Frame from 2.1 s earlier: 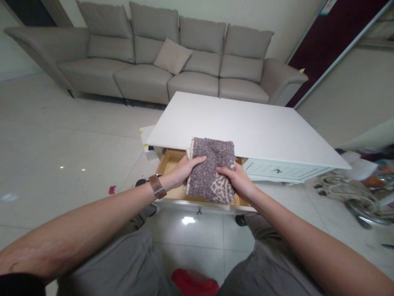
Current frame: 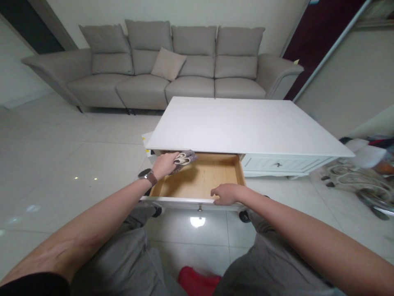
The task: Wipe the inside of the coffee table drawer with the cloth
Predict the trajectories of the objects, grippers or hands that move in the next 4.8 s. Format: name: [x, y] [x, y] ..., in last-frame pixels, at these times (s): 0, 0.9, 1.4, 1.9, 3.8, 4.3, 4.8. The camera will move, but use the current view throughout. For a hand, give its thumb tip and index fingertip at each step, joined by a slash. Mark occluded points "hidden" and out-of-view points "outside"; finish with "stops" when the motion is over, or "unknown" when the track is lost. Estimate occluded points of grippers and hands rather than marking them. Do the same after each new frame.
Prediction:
brown patterned cloth: [183, 159] [176, 168] [180, 162] [176, 159] [232, 161] [198, 159] [187, 160]
left hand: [178, 164]/[180, 159] [187, 170]/[180, 162] [181, 160]/[170, 154] [179, 162]/[175, 157] [231, 167]/[230, 160] [198, 161]/[196, 157] unknown
right hand: [215, 204]/[211, 196] [219, 207]/[215, 202] [219, 209]/[216, 202] [217, 209]/[215, 202] [219, 197]/[216, 199] stops

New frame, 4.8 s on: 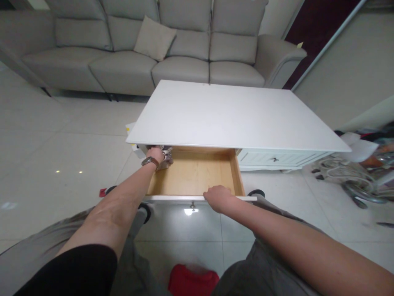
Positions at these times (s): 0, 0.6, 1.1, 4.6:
brown patterned cloth: [178, 155] [164, 156] [176, 156] [228, 181]

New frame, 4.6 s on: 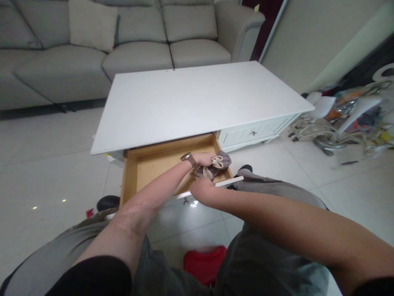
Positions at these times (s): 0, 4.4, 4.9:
brown patterned cloth: [214, 165] [130, 163] [133, 171]
left hand: [210, 165]/[218, 166] [137, 168]/[142, 166] unknown

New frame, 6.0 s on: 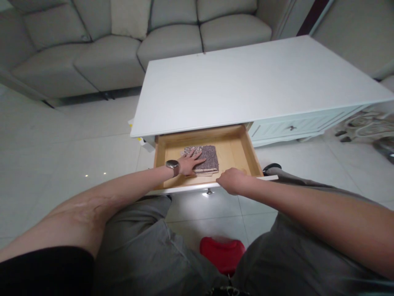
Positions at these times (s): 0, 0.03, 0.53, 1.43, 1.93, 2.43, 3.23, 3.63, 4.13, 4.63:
brown patterned cloth: [202, 160] [202, 159] [214, 163] [191, 162] [231, 160] [232, 162] [225, 163] [212, 159] [180, 152] [232, 145]
left hand: [195, 176]/[204, 159] [195, 176]/[205, 161] [208, 178]/[219, 173] [188, 166]/[197, 165] [223, 174]/[233, 171] [204, 171]/[208, 171] [189, 192]/[196, 183] [195, 188]/[200, 186] [194, 190]/[199, 189] [194, 188]/[197, 189]
right hand: [228, 187]/[221, 184] [228, 187]/[221, 184] [227, 186]/[222, 184] [229, 188]/[221, 184] [224, 184]/[220, 182] [230, 187]/[223, 183] [229, 172]/[220, 166] [212, 170]/[204, 160] [180, 161]/[175, 153] [230, 153]/[224, 146]

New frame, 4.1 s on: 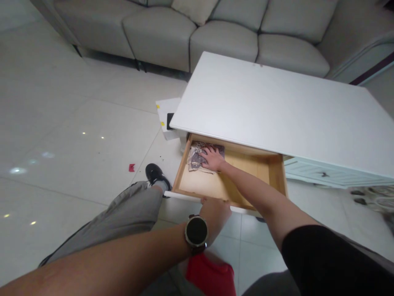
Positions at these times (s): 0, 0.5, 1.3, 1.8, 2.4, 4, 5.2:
brown patterned cloth: [206, 156] [257, 169] [234, 183] [201, 174] [236, 162] [240, 163] [202, 176]
right hand: [202, 165]/[198, 155] [254, 176]/[249, 167] [232, 191]/[225, 182] [195, 180]/[189, 172] [234, 168]/[230, 156] [239, 170]/[233, 156] [198, 185]/[193, 176]

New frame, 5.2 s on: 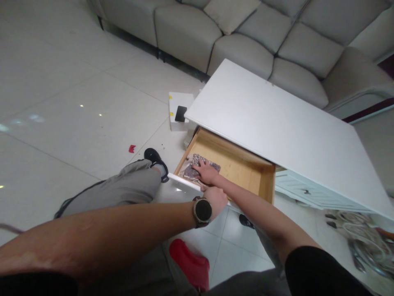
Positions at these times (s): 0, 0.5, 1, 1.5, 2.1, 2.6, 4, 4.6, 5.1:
brown patterned cloth: [201, 169] [205, 152] [246, 172] [246, 192] [229, 183] [208, 173] [218, 158] [246, 176] [258, 168]
right hand: [196, 177]/[192, 168] [203, 156]/[200, 149] [242, 174]/[239, 162] [246, 198]/[239, 185] [227, 189]/[222, 181] [207, 180]/[201, 172] [216, 162]/[215, 154] [241, 188]/[242, 173] [257, 177]/[261, 166]

